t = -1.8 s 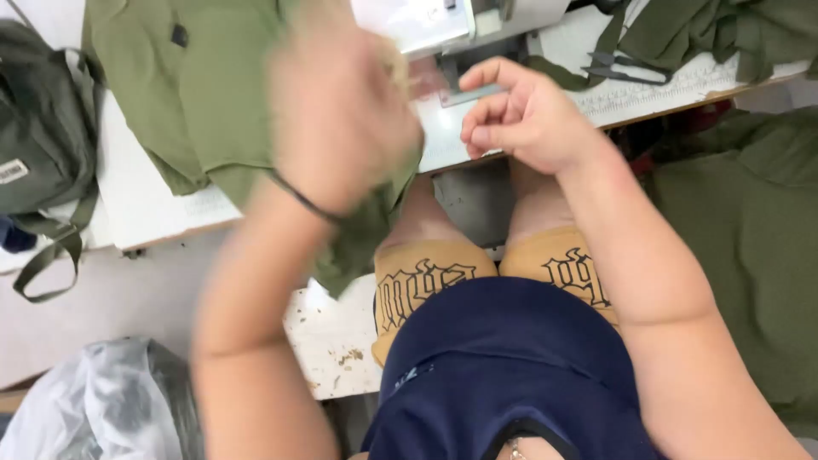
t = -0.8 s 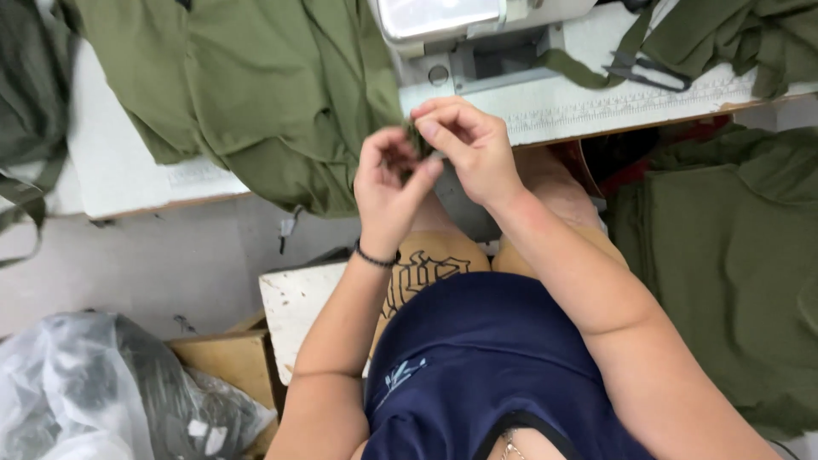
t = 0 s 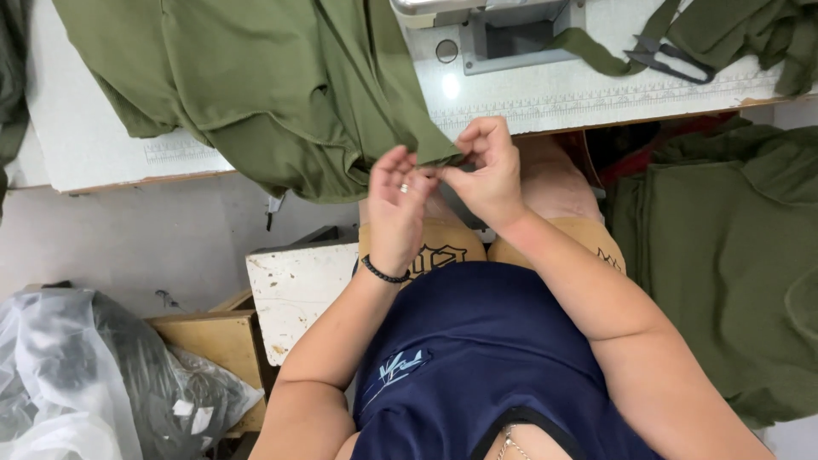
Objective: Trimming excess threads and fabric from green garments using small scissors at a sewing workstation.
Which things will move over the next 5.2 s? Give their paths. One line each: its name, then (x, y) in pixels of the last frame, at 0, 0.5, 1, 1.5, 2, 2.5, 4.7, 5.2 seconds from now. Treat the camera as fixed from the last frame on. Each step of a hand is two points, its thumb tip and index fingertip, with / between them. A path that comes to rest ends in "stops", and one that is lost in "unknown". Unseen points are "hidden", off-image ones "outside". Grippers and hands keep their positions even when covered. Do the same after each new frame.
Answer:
olive green sweatshirt: (256, 83) (267, 79) (272, 78) (262, 78) (266, 78) (329, 54) (333, 34) (333, 34)
left hand: (424, 177)/(401, 148) (278, 140)/(288, 140) (253, 146)/(255, 153) (297, 155)/(326, 156) (325, 186)/(348, 200) outside (685, 156)/(740, 104) outside
right hand: (431, 165)/(470, 137) (500, 117)/(492, 118) (501, 131)/(500, 142) (441, 159)/(442, 110) (478, 151)/(467, 157) (493, 2)/outside outside unknown

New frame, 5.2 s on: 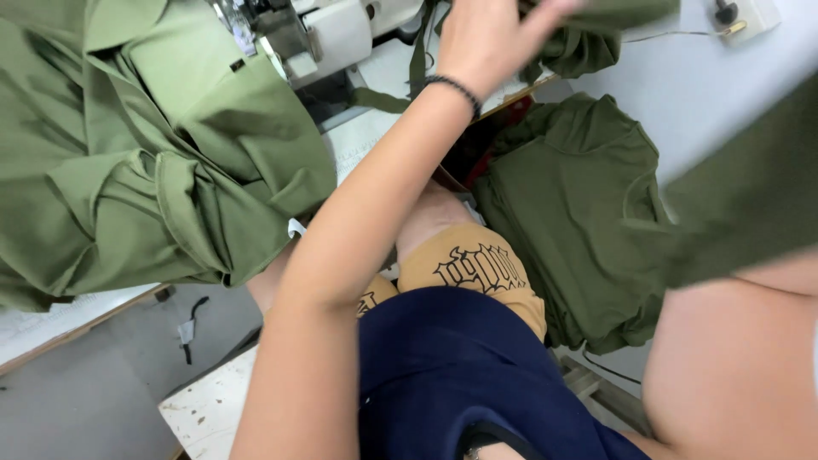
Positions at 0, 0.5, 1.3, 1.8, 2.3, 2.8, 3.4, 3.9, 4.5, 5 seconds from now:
olive green sweatshirt: (141, 160) (141, 160) (141, 160) (141, 160) (141, 160) (19, 111) (44, 118) (56, 146) (50, 146) (47, 154)
olive green ribbed fabric band: hidden (333, 113) (225, 148) (173, 165) (234, 195) (265, 164) (265, 164) (257, 179) (252, 172) (261, 197)
left hand: (575, 0)/outside (209, 100)/(201, 92) unknown

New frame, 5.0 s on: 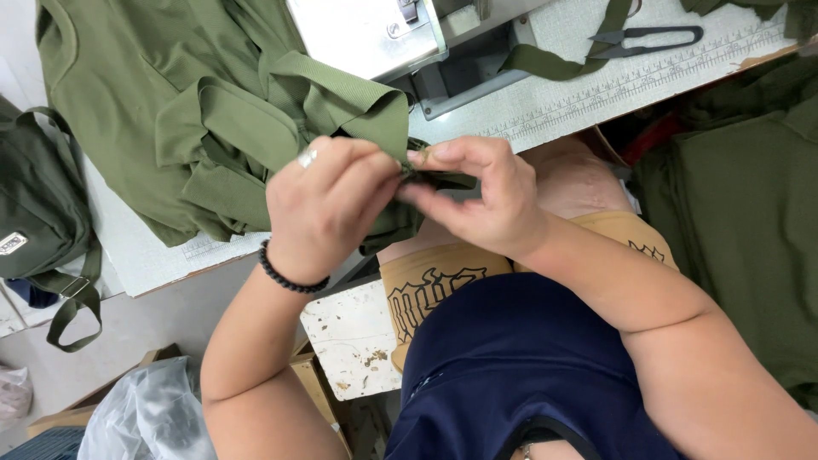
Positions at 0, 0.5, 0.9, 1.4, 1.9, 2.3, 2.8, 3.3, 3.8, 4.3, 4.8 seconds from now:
olive green sweatshirt: (217, 121) (216, 124) (202, 125) (193, 110) (190, 114) (196, 125) (176, 138) (195, 120) (206, 91) (218, 71) (214, 100)
olive green ribbed fabric band: (390, 192) (386, 181) (386, 190) (390, 173) (390, 170) (392, 169) (394, 148) (392, 98) (399, 104) (387, 100) (386, 109)
left hand: (390, 169)/(390, 169) (404, 148)/(388, 144) (403, 150)/(382, 146) (387, 135)/(365, 118) (377, 144)/(338, 121) (391, 127)/(370, 116) (360, 85)/(336, 73) outside (381, 12)/outside outside unknown
right hand: (414, 189)/(440, 154) (429, 167)/(459, 125) (429, 151)/(462, 113) (436, 142)/(421, 142) (415, 145)/(444, 114) (432, 135)/(458, 113) (430, 107)/(459, 98) (426, 54)/(425, 33) (436, 87)/(415, 79) (409, 31)/(439, 22) (418, 44)/(462, 37)

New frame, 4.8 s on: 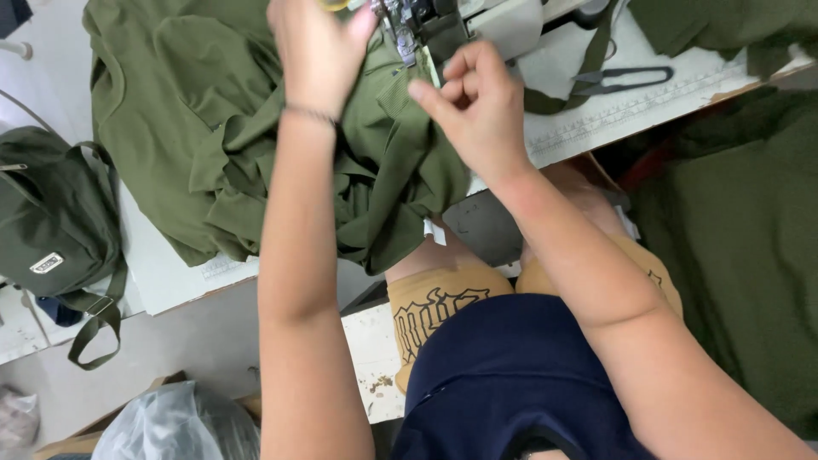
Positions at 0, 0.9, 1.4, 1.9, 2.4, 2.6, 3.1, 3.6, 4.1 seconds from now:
olive green sweatshirt: (249, 134) (265, 142) (260, 141) (260, 135) (256, 145) (252, 139) (251, 146) (262, 151) (261, 149)
olive green ribbed fabric band: (390, 141) (410, 156) (410, 149) (405, 156) (404, 153) (402, 147) (403, 149) (399, 162) (415, 162)
right hand: (417, 86)/(455, 80) (422, 125)/(445, 135) (431, 125)/(439, 144) (410, 116)/(420, 132) (431, 122)/(438, 142) (425, 113)/(435, 129) (421, 99)/(435, 122) (436, 137)/(436, 146) (444, 136)/(433, 129)

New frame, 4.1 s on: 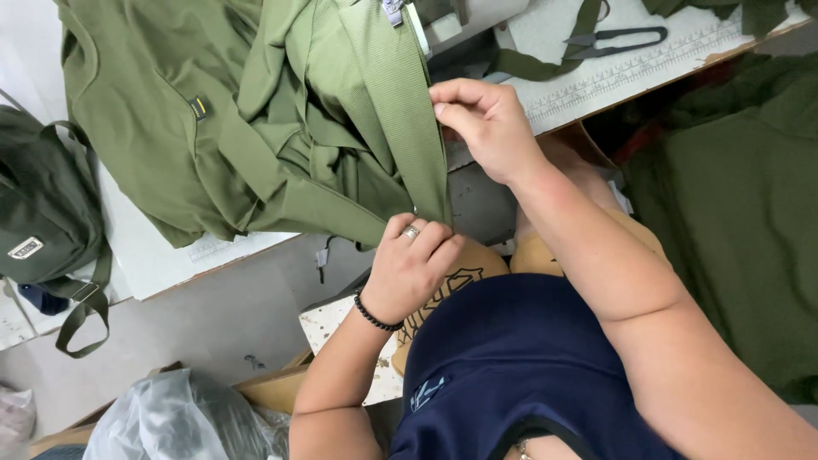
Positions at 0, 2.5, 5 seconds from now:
olive green sweatshirt: (243, 121) (214, 149) (244, 140)
olive green ribbed fabric band: (403, 134) (368, 147) (372, 136)
left hand: (437, 230)/(457, 239) outside/(298, 6) (146, 82)/(137, 89)
right hand: (432, 106)/(421, 99) (327, 24)/outside (419, 103)/(430, 95)

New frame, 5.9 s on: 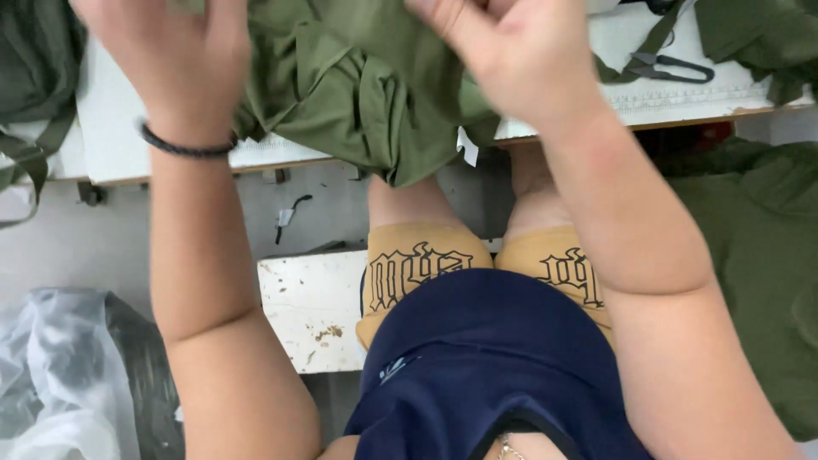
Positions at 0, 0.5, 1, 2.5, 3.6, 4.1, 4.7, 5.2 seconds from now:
olive green sweatshirt: (332, 77) (330, 56) (300, 64) (314, 65) (311, 80) (309, 83) (298, 63) (330, 75)
olive green ribbed fabric band: (409, 51) (440, 32) (448, 50) (407, 74) (384, 105) (381, 108) (377, 97) (443, 151)
left hand: outside/(217, 4) (227, 81)/(257, 74) (432, 112)/(452, 109) (377, 207)/(374, 207) (357, 203)/(370, 207) (362, 198)/(371, 208) (298, 215)/(316, 208) (369, 344)/(388, 338)

